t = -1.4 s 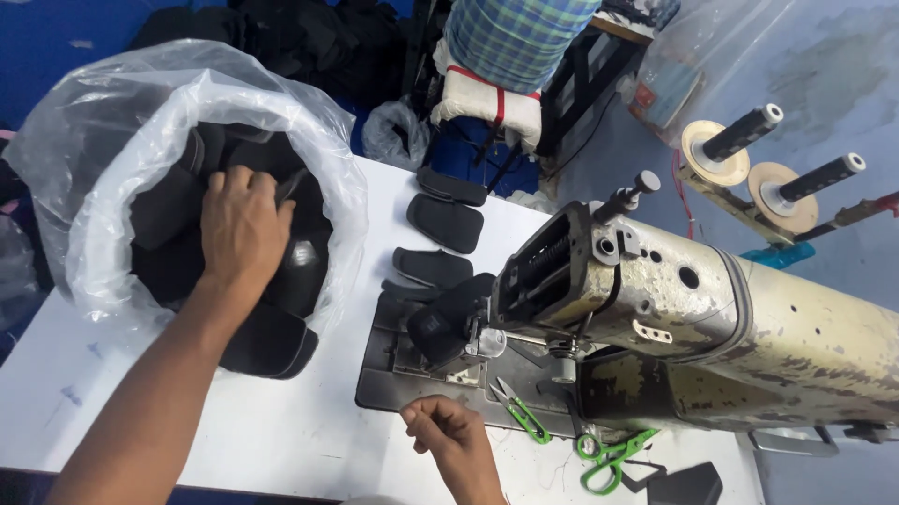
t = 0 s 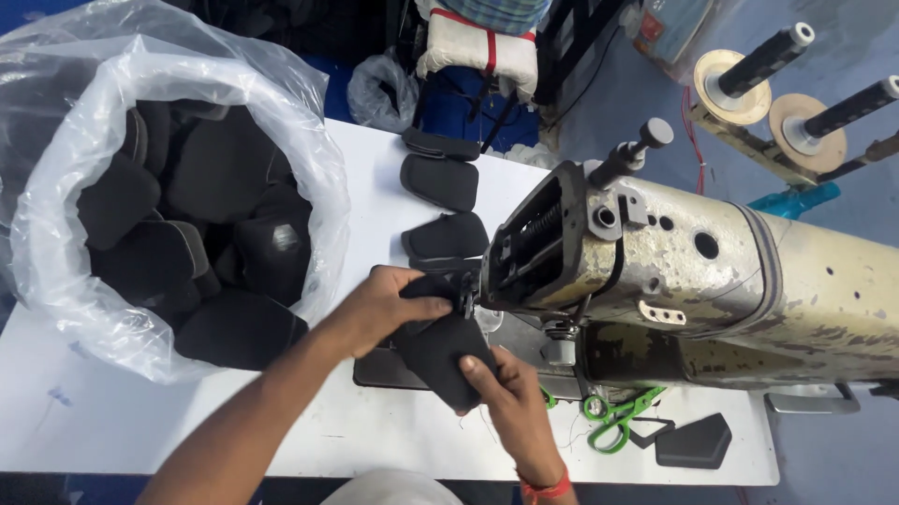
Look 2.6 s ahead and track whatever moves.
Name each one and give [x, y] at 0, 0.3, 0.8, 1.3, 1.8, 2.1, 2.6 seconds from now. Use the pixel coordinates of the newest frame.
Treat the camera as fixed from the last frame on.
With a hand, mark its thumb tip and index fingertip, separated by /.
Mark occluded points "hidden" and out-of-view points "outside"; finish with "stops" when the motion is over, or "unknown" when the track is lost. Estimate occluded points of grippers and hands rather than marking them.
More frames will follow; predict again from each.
black padded fabric piece: [447, 356] [437, 342] [436, 294] [413, 284] [410, 334] [422, 340] [431, 301]
left hand: [446, 307]/[450, 301] [446, 299]/[453, 290] [457, 271]/[461, 264] [415, 273]/[419, 253] [394, 351]/[402, 333] [417, 368]/[424, 353] [429, 327]/[431, 319]
right hand: [466, 362]/[453, 367] [457, 353]/[441, 365] [439, 332]/[425, 341] [456, 331]/[440, 346] [456, 337]/[442, 347] [461, 351]/[449, 346] [462, 345]/[454, 365]

